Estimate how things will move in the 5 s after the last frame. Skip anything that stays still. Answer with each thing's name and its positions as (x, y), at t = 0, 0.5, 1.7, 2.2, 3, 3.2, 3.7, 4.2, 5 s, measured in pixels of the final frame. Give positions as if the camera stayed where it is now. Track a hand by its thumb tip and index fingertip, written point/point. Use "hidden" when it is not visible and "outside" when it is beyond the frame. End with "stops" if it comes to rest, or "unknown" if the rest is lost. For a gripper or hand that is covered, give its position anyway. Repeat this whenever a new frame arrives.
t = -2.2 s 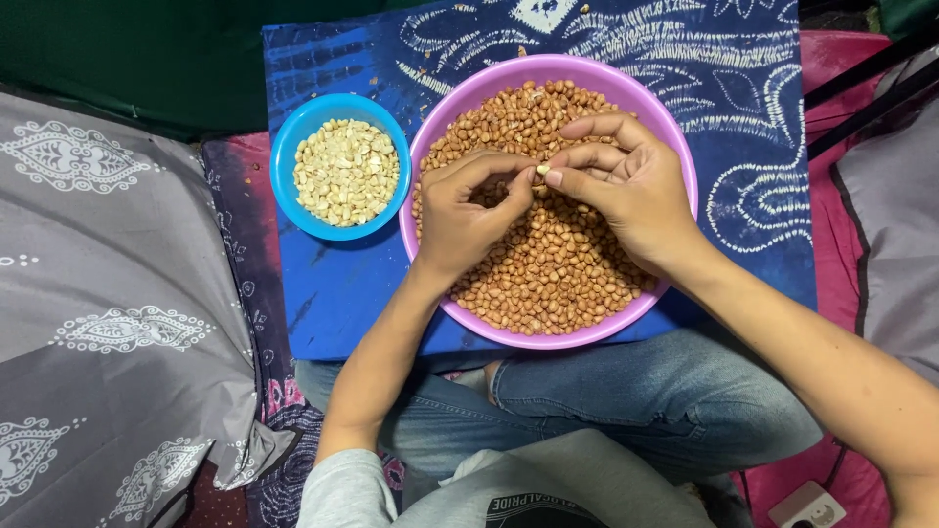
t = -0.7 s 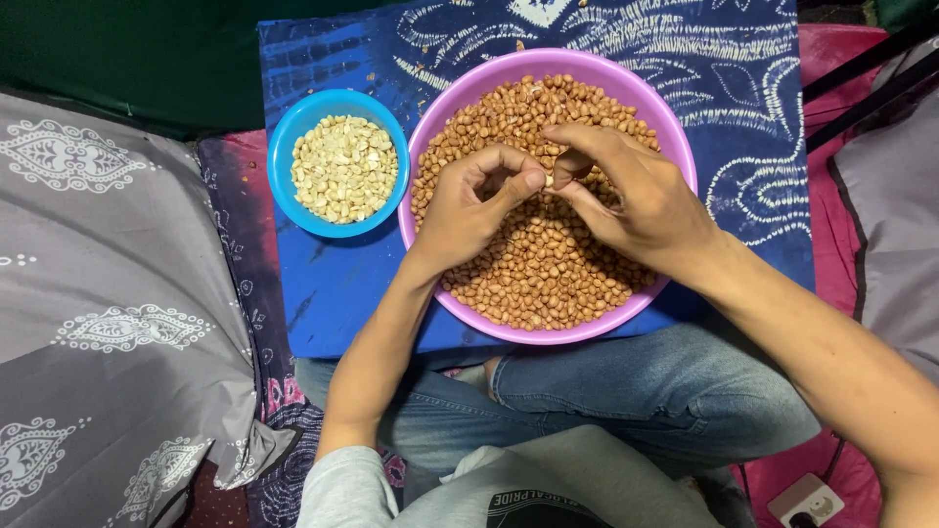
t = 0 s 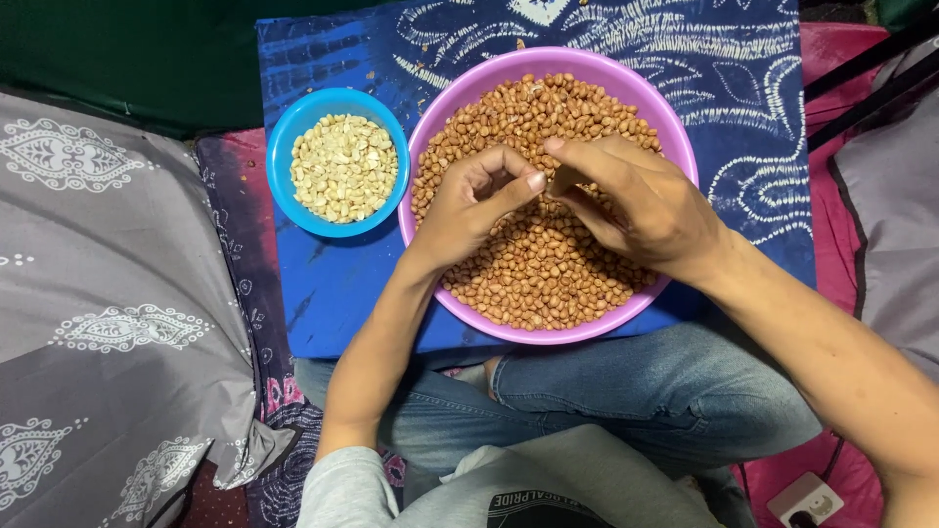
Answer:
peanut: (538, 179) (550, 189) hidden (556, 192) (550, 181) stops
right hand: (561, 185)/(554, 142) (558, 188)/(564, 133) (561, 202)/(560, 162) (563, 195)/(576, 152) (577, 178)/(595, 122) (574, 170)/(595, 123) (566, 174)/(590, 134) (562, 171)/(582, 125) (568, 179)/(579, 116)

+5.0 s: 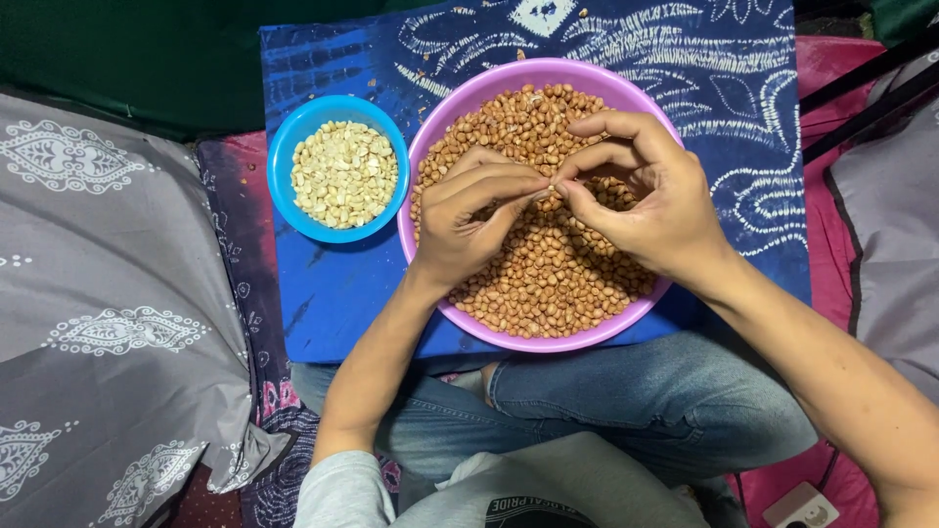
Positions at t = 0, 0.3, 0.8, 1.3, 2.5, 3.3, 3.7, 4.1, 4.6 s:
peanut: (552, 188) (555, 190) (556, 184) (547, 181) (490, 158) (343, 176) hidden hidden hidden
peanut: hidden hidden hidden hidden hidden hidden hidden (338, 167) (467, 188)
left hand: (532, 188)/(543, 188) (535, 190)/(546, 191) (540, 190)/(550, 188) (534, 186)/(542, 178) (491, 154)/(506, 147) (342, 180)/(338, 172) (278, 171)/(297, 157) (323, 171)/(313, 152) (451, 193)/(442, 171)
right hand: (566, 185)/(577, 123) (561, 184)/(579, 140) (565, 179)/(577, 128) (575, 172)/(570, 152) (522, 217)/(511, 211) (361, 184)/(351, 179) (309, 164)/(303, 163) (359, 160)/(344, 143) (489, 196)/(483, 170)

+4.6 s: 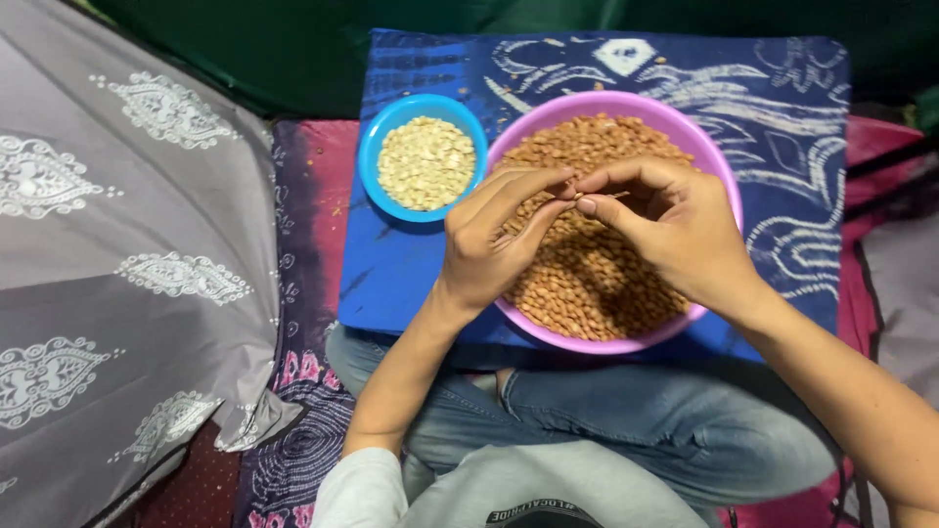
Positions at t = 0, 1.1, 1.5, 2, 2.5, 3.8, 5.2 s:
peanut: (577, 195) (641, 211) (632, 215) (631, 209) (634, 206) (630, 215) (633, 229)
left hand: (566, 196)/(569, 174) (631, 205)/(640, 207) (624, 207)/(630, 208) (617, 206)/(627, 206) (614, 203)/(630, 204) (621, 210)/(628, 200) (629, 223)/(633, 220)
right hand: (589, 207)/(588, 184) (653, 209)/(650, 210) (644, 213)/(641, 214) (643, 216)/(638, 212) (642, 214)/(638, 208) (637, 225)/(637, 218) (633, 230)/(641, 224)

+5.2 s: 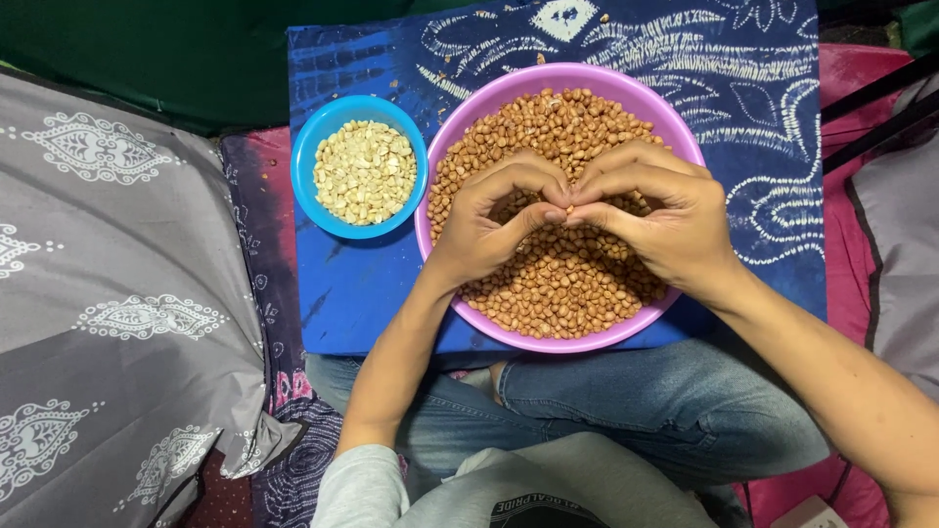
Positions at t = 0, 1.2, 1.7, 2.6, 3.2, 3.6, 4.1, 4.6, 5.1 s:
peanut: (569, 211) (568, 211) (565, 201) (568, 198) (569, 197) (565, 187) (563, 189) (560, 192) (557, 193)
left hand: (564, 205)/(567, 202) (555, 204)/(566, 200) (555, 197)/(557, 196) (557, 200)/(559, 189) (558, 203)/(561, 192) (554, 197)/(556, 182) (557, 192)/(556, 182) (555, 191)/(554, 194) (552, 191)/(551, 197)
right hand: (570, 212)/(577, 204) (575, 213)/(584, 195) (577, 205)/(578, 189) (579, 190)/(566, 186) (577, 191)/(563, 189) (571, 183)/(561, 180) stops

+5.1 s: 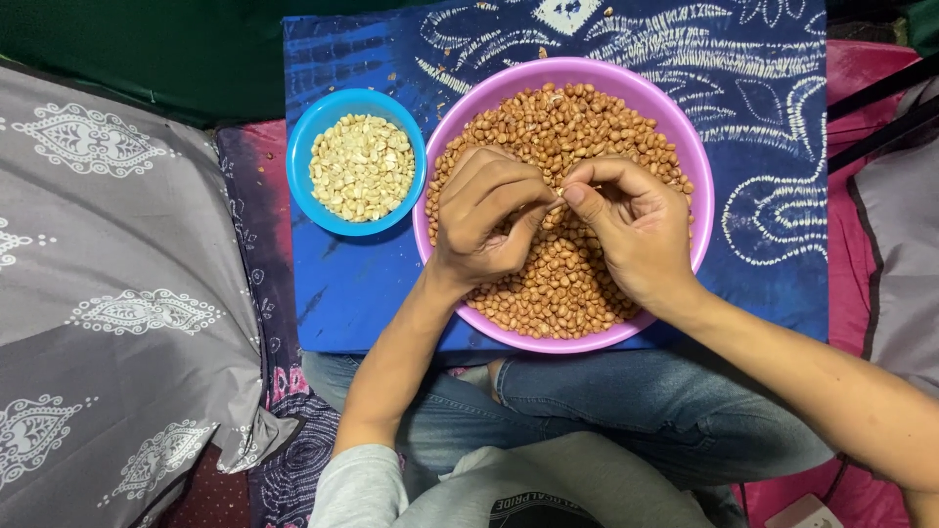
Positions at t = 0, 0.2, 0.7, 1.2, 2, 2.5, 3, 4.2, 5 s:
left hand: (556, 190)/(555, 196) (554, 192)/(553, 188) (559, 189)/(561, 179) (558, 184)/(565, 174) (549, 179)/(566, 175) (556, 186)/(560, 187) (554, 194)/(559, 183) (559, 210)/(569, 192) (560, 196)/(568, 187)
right hand: (571, 188)/(571, 183) (569, 189)/(567, 183) (581, 200)/(572, 187) (576, 184)/(568, 178) (583, 179)/(574, 174) (577, 183)/(575, 180) (583, 183)/(580, 184) (584, 205)/(578, 197) (584, 188)/(575, 182)

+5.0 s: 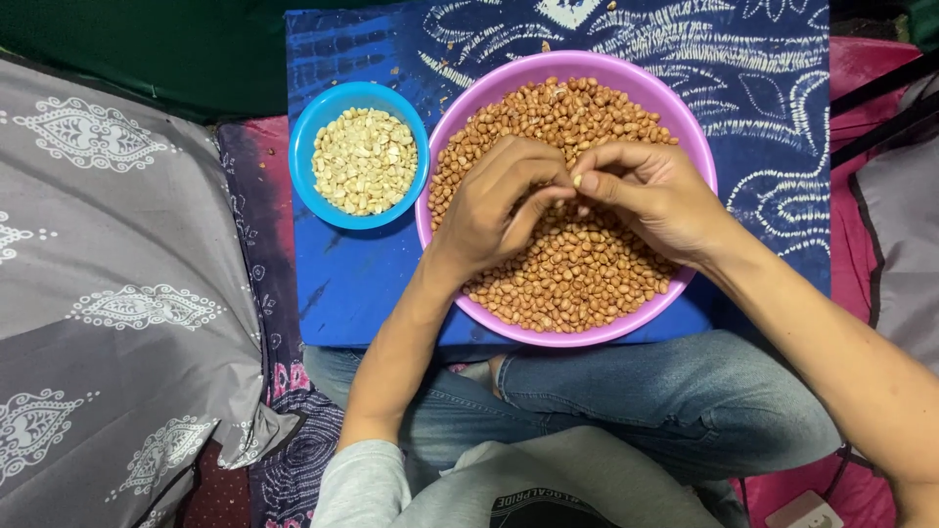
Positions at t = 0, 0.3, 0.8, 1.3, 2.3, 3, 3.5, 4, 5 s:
peanut: (577, 180) (573, 175) (566, 176) (567, 175) (559, 173) (557, 173) hidden hidden hidden
left hand: (563, 190)/(570, 181) (556, 178)/(568, 168) (563, 178)/(561, 175) (558, 176)/(559, 175) (545, 169)/(553, 165) (539, 169)/(546, 168) (533, 156)/(545, 161) (529, 183)/(549, 177) (525, 193)/(551, 181)
right hand: (586, 183)/(577, 177) (584, 178)/(585, 162) (575, 184)/(578, 175) (579, 180)/(573, 166) (575, 180)/(567, 167) (572, 187)/(568, 168) (571, 189)/(567, 176) (583, 185)/(568, 184) (590, 210)/(565, 184)

